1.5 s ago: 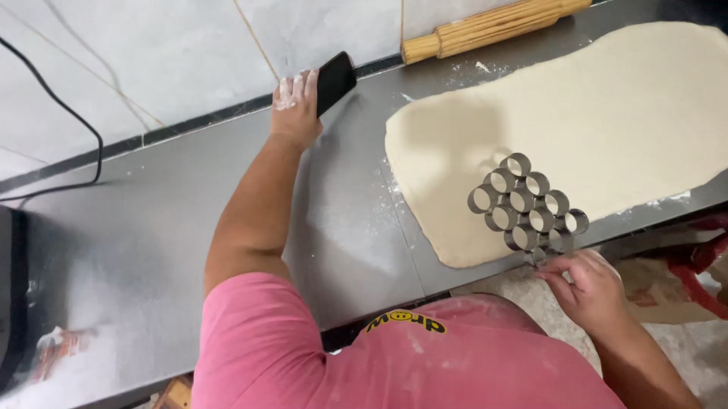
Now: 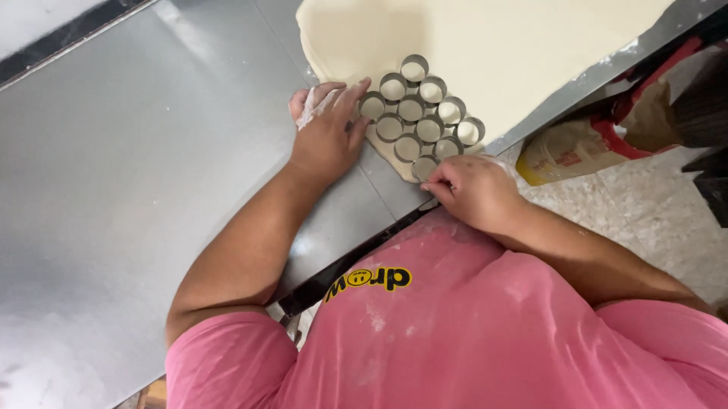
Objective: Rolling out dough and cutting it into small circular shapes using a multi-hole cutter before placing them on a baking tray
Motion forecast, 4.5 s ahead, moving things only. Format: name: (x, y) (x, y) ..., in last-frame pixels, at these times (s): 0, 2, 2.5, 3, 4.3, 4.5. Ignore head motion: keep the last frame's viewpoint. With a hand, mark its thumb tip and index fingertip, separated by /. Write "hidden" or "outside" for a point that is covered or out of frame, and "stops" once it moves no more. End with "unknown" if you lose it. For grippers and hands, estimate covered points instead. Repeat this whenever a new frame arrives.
metal multi-ring dough cutter: (419, 119) (407, 129) stops
wooden rolling pin: hidden hidden hidden hidden outside (466, 23)
right hand: (425, 187)/(438, 184) outside/(724, 156) unknown

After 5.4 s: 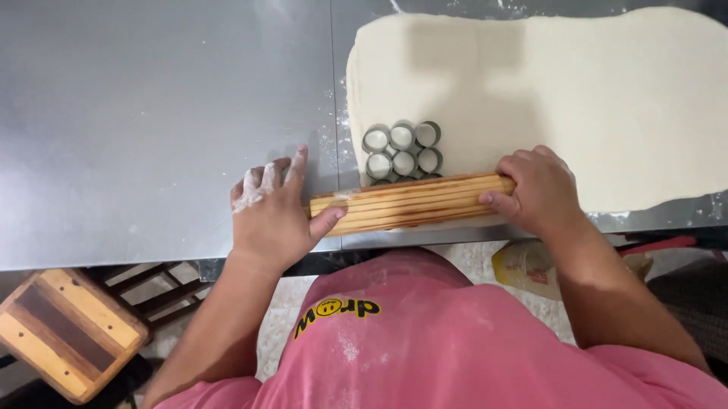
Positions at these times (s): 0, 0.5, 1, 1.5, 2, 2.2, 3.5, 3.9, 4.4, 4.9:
metal multi-ring dough cutter: (403, 157) (403, 157) (403, 157) (403, 157) (403, 157) (403, 157) (403, 157) (403, 157) (403, 157) (405, 176)
wooden rolling pin: (409, 203) (390, 122) (398, 183) (410, 205) (400, 110) (399, 147) (405, 137) (422, 217) (538, 299) (715, 239)
left hand: (340, 210)/(300, 151) (291, 70)/(221, 24) (327, 146)/(272, 106) (337, 179)/(281, 126) (279, 44)/(234, 8) (303, 87)/(259, 56) (319, 55)/(278, 33) (361, 242)/(335, 184) (383, 224)/(378, 222) (391, 232)/(385, 228)
right hand: (478, 199)/(499, 177) (468, 60)/(497, 39) (466, 158)/(484, 111) (468, 183)/(492, 132) (453, 44)/(506, 15) (464, 99)/(501, 62) (462, 96)/(493, 67) (464, 236)/(503, 174) (505, 242)/(530, 203) (573, 235)/(585, 224)

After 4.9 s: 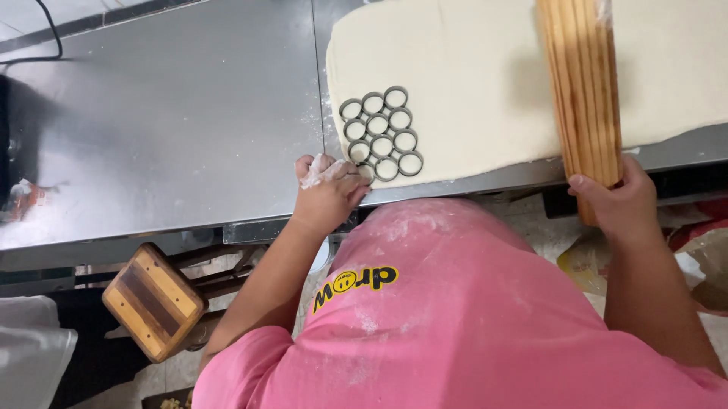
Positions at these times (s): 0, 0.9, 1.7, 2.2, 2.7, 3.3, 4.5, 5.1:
metal multi-ring dough cutter: (381, 135) (379, 128) (390, 132) (389, 122) (387, 127) (387, 130) (383, 114) (380, 80)
wooden rolling pin: (582, 80) (602, 94) outside outside stops
left hand: (368, 185)/(364, 183) (356, 170)/(351, 169) (370, 176)/(372, 174) (374, 165)/(352, 154) (361, 170)/(347, 162) (362, 157)/(357, 150) (338, 134)/(356, 130) (305, 133)/(339, 134)
right hand: (574, 179)/(592, 168) (583, 175)/(593, 165) outside unknown

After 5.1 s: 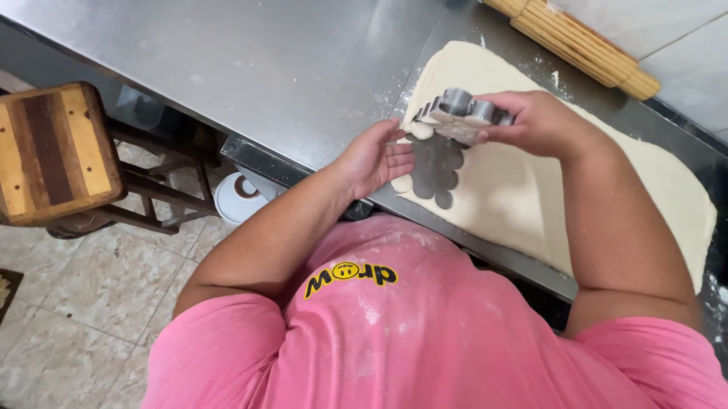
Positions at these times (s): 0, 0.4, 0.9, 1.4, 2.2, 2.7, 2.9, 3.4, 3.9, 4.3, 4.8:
metal multi-ring dough cutter: (464, 117) (472, 100) (550, 118) (538, 178) (556, 203) (529, 179) (515, 179) (494, 185) (520, 195) (534, 182) (560, 173)
small dough round: (422, 131) (422, 131) (422, 131) (424, 129) (402, 142) (335, 183) (290, 192) (255, 104) (224, 156) (227, 208) (316, 275)
left hand: (395, 117)/(403, 134) (401, 153)/(395, 130) (378, 118)/(377, 116) (414, 125)/(416, 118) (399, 151)/(395, 138) (339, 186)/(330, 177) (297, 193)/(285, 179) (258, 100)/(248, 91) (230, 158)/(236, 130) (237, 217)/(238, 183) (315, 284)/(313, 248)
right hand: (476, 137)/(471, 105) (497, 96)/(503, 96) (603, 117)/(600, 102) (592, 196)/(571, 173) (605, 221)/(589, 196) (586, 185)/(556, 159) (566, 182)/(547, 151) (552, 197)/(526, 163) (568, 208)/(557, 173) (584, 193)/(566, 161) (605, 185)/(591, 159)

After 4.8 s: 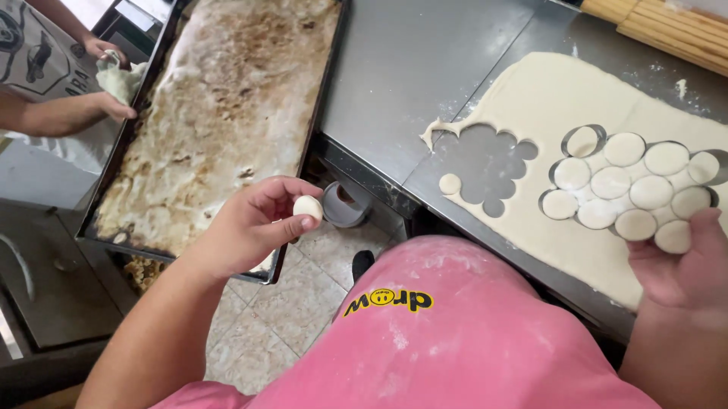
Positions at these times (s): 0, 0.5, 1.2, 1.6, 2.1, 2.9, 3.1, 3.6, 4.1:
metal multi-ring dough cutter: (632, 187) (657, 195) (518, 174) (455, 165) (399, 134) (273, 89) (220, 100) (247, 89) (250, 93)
small dough round: (307, 209) (316, 166) (256, 128) (275, 162) (272, 166) stops
left hand: (312, 222)/(320, 197) (322, 174)/(325, 156) (264, 136)/(265, 126) (279, 166)/(283, 162) (297, 156)/(303, 141) (207, 80)/(281, 100) (182, 75)/(225, 80) (191, 77)/(221, 61) (181, 71)/(199, 48)
right hand: (692, 205)/(683, 174) (715, 221)/(714, 185) (555, 186)/(560, 150) (485, 184)/(490, 152) (423, 141)/(431, 125) (293, 127)/(299, 94) (251, 138)/(233, 122) (292, 121)/(290, 83) (289, 130)/(286, 113)

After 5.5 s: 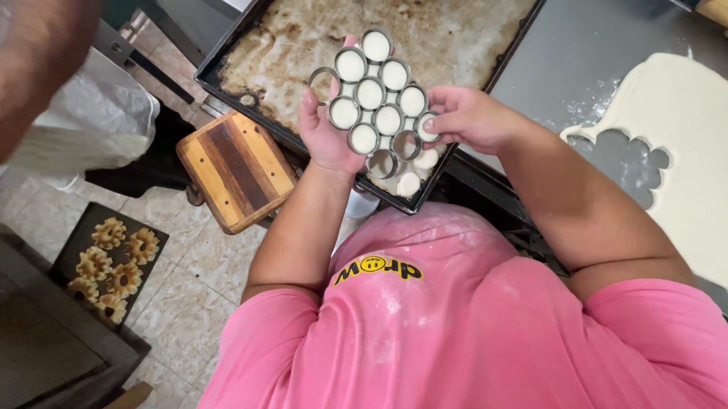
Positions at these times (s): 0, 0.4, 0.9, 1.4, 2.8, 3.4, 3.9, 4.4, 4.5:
metal multi-ring dough cutter: (377, 105) (388, 100) (375, 97) (393, 99) (400, 80) (441, 65) (424, 49) (437, 32) (437, 29)
small dough round: (428, 127) (439, 132) (443, 137) (445, 131) stops
small dough round: (412, 101) (425, 99) (412, 92) (426, 98) (454, 103) stops
left hand: (310, 89)/(353, 41) (326, 79)/(368, 38) (308, 76)/(349, 41) (333, 79)/(371, 38) (340, 55)/(380, 20) (333, 44)/(404, 7) (397, 78)/(384, 43) (433, 49)/(408, 5) (433, 55)/outside
right hand: (428, 127)/(411, 107) (428, 131)/(409, 114) (438, 136)/(432, 122) (425, 93)/(415, 79) (458, 93)/(448, 85) (485, 38)/(467, 40) (502, 24)/(476, 42) (449, 56)/(457, 39) (451, 55)/(454, 32)

